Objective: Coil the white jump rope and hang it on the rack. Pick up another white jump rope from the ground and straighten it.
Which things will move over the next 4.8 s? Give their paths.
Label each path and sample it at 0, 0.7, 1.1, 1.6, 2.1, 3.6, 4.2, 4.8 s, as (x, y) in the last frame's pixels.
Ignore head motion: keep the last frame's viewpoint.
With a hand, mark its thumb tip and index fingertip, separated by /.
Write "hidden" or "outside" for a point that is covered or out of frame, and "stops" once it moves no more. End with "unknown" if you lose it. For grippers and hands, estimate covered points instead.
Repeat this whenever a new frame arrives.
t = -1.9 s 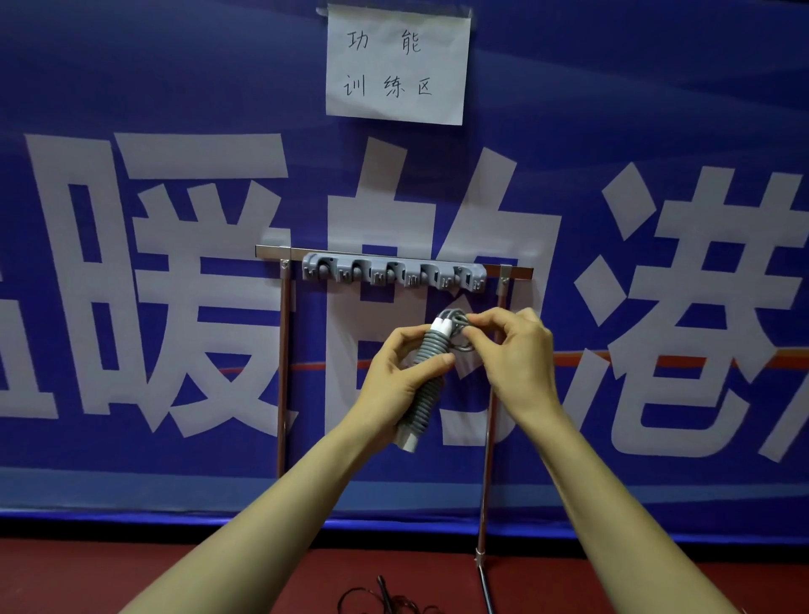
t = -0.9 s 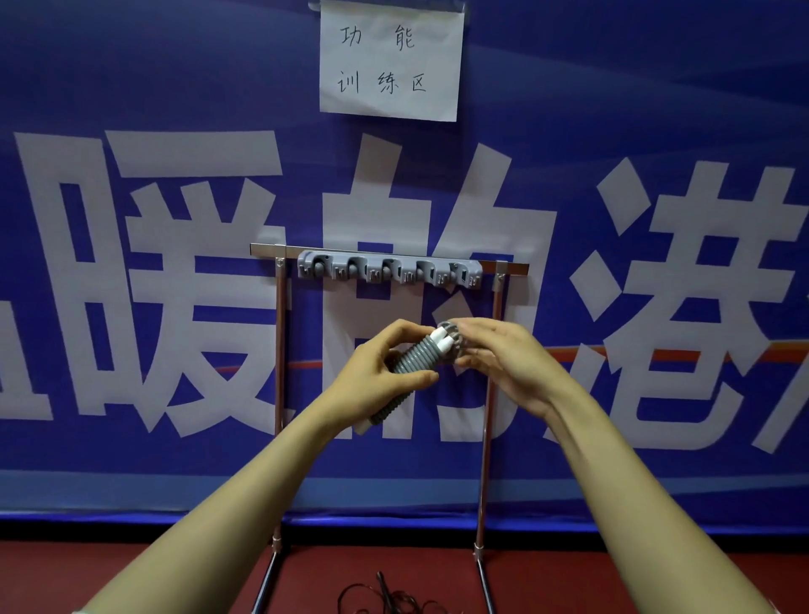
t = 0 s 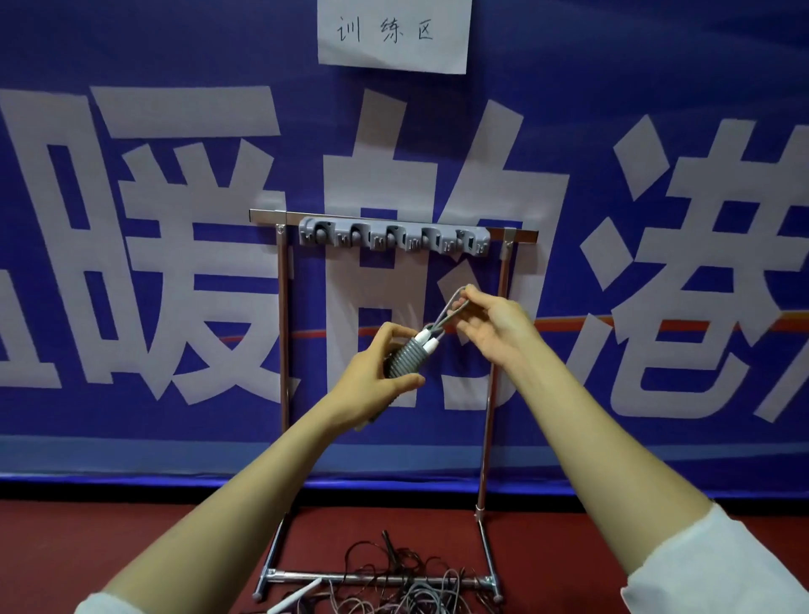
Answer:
white-handled jump rope with gray cord: (404, 365) (383, 380) (330, 303) (305, 288) (302, 292) hidden hidden hidden
white-handled jump rope with gray cord: (360, 600) (360, 600) hidden hidden hidden outside (381, 597) (378, 606)
left hand: (425, 377)/(419, 338) (380, 317)/(382, 321) (332, 253)/(333, 260) (302, 232)/(303, 239) (296, 269)/(290, 271) outside/(360, 607) (379, 581)/(380, 574) (313, 603)/(311, 582)
right hand: (462, 290)/(458, 291) (381, 313)/(376, 313) (351, 257)/(338, 258) (313, 244)/(300, 230) (328, 277)/(323, 267) outside (384, 595)/(380, 592) outside/(363, 605)

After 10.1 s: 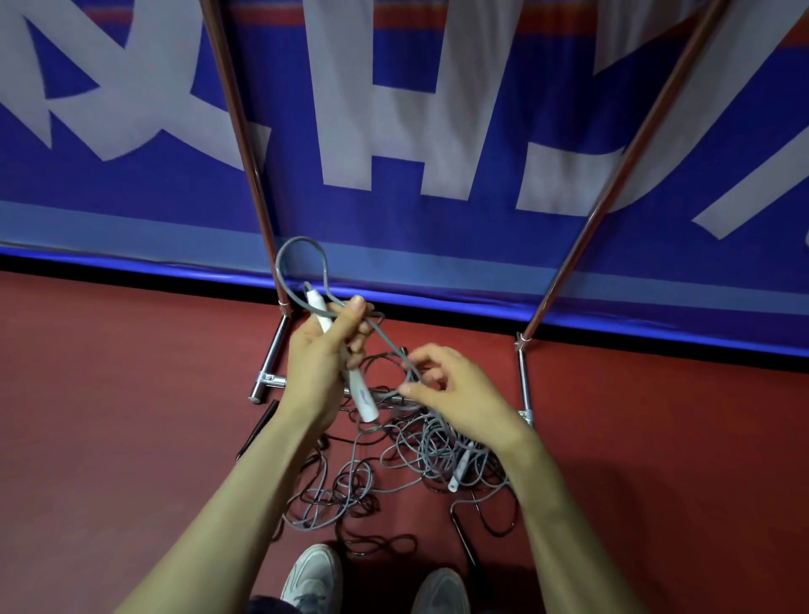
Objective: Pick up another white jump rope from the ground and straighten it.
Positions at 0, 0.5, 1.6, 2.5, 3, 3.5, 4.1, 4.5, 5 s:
white-handled jump rope with gray cord: (398, 405) (391, 405) (406, 413) (399, 406) (410, 420) (402, 407) (420, 415) (403, 407) (403, 410)
left hand: (363, 299)/(370, 309) (357, 291)/(369, 303) (405, 335)/(408, 346) (327, 309)/(327, 298) (431, 398)/(431, 376) (390, 315)/(401, 319) (439, 373)/(438, 382) (367, 313)/(372, 322) (414, 355)/(405, 370)
right hand: (399, 381)/(398, 370) (399, 376)/(403, 339) (409, 361)/(417, 347) (479, 340)/(478, 327) (436, 333)/(412, 318) (423, 349)/(410, 362) (455, 312)/(441, 306) (421, 362)/(412, 369) (452, 310)/(442, 291)

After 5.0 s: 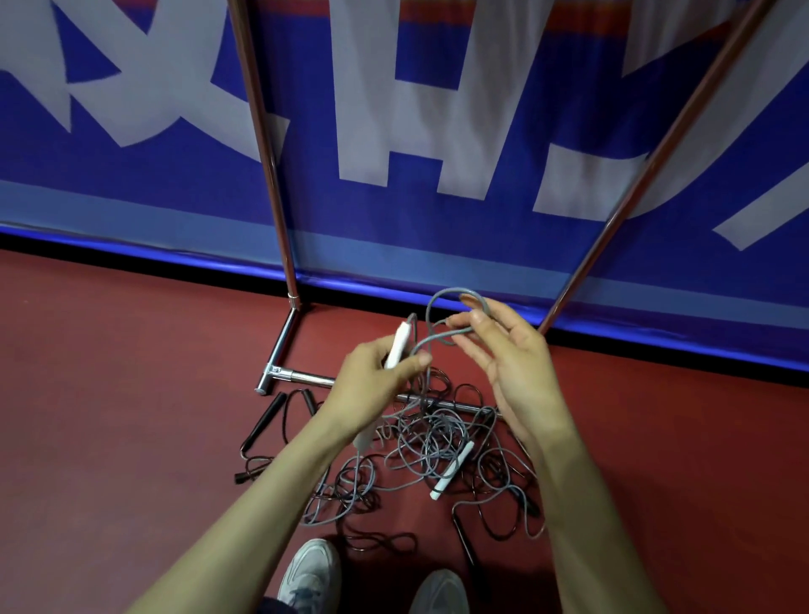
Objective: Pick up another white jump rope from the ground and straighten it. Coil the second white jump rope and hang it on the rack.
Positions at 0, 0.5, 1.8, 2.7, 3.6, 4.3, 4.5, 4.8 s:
white-handled jump rope with gray cord: (415, 411) (402, 405) (400, 391) (403, 392) hidden hidden hidden hidden
left hand: (427, 356)/(417, 371) (381, 299)/(385, 305) (390, 307)/(399, 310) (391, 304)/(401, 320) unknown
right hand: (469, 312)/(459, 293) (434, 371)/(430, 387) (446, 359)/(438, 374) (414, 358)/(409, 357) unknown

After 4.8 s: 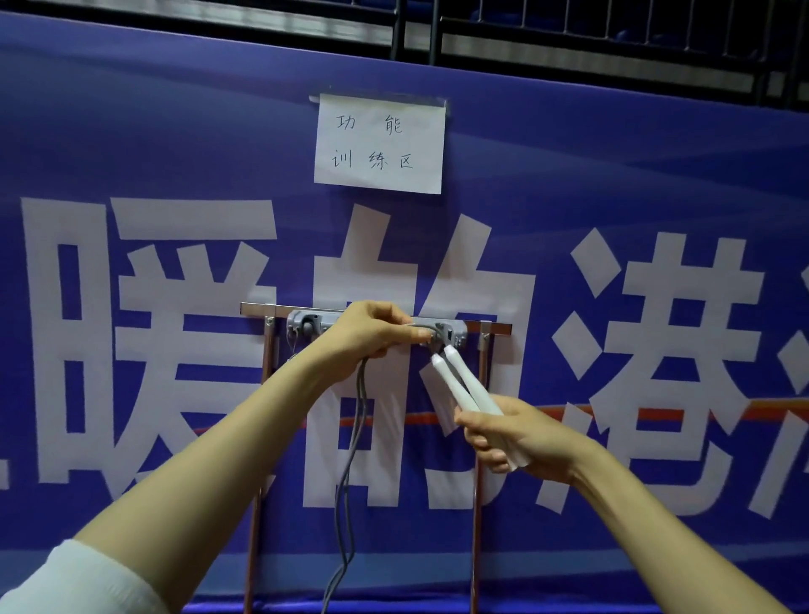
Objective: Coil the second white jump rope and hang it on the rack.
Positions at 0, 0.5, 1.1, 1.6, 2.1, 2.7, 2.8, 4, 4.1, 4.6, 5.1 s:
white-handled jump rope with gray cord: (475, 403) (489, 321) (451, 344) (441, 391) (445, 401) (436, 402) (433, 397) (435, 324) (426, 327) (371, 431) (399, 441)
left hand: (431, 333)/(417, 335) (455, 343)/(453, 362) (443, 311)/(437, 322) (425, 327)/(415, 320) (434, 338)/(426, 334) (442, 373)/(449, 380) (443, 368)/(448, 375) (408, 394)/(408, 419) (410, 406)/(406, 430) (396, 425)/(399, 434) (415, 419)/(397, 416)
right hand: (455, 416)/(455, 420) (471, 307)/(464, 323) (432, 350)/(427, 353) (416, 419)/(424, 412) (413, 411)/(429, 422) (404, 414)/(413, 426) (402, 409)/(403, 419) (421, 341)/(428, 368) (411, 348)/(419, 372) (392, 467)/(392, 448) (435, 445)/(431, 419)

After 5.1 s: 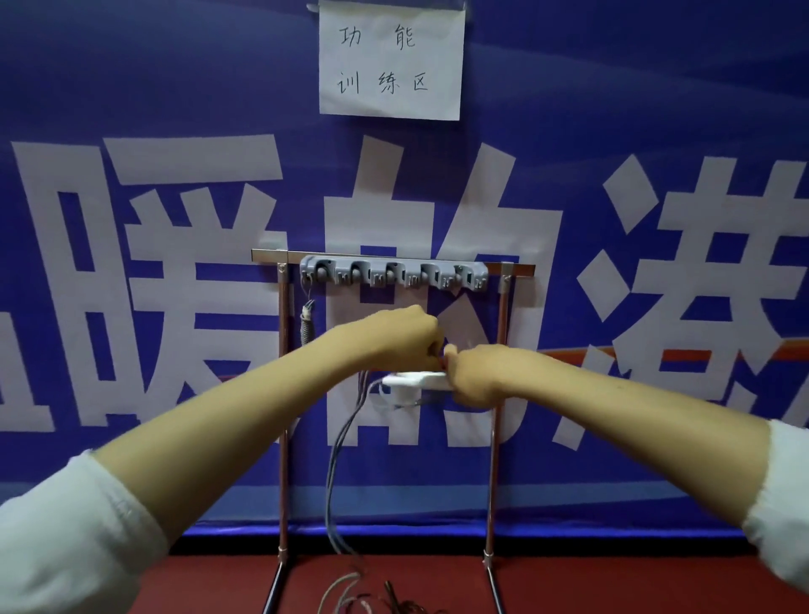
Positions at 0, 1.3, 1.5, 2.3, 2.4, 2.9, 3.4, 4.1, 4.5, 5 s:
white-handled jump rope with gray cord: (423, 382) (428, 300) (438, 295) (444, 266) (407, 331) (424, 388) (438, 286) (435, 284) (446, 267) (448, 265)
left hand: (440, 360)/(422, 357) (451, 323)/(447, 318) (450, 316)/(455, 310) (438, 341)/(429, 361) (432, 339)/(434, 343) (436, 331)/(432, 326) (445, 303)/(460, 333) (442, 309)/(442, 324) (452, 295)/(467, 279) (450, 299)/(469, 270)
right hand: (461, 386)/(456, 361) (443, 346)/(436, 333) (429, 329)/(424, 327) (461, 262)/(440, 292) (426, 312)/(414, 353) (423, 384)/(442, 407) (450, 307)/(464, 285) (440, 318)/(449, 304) (448, 253)/(429, 287) (448, 273)/(437, 292)

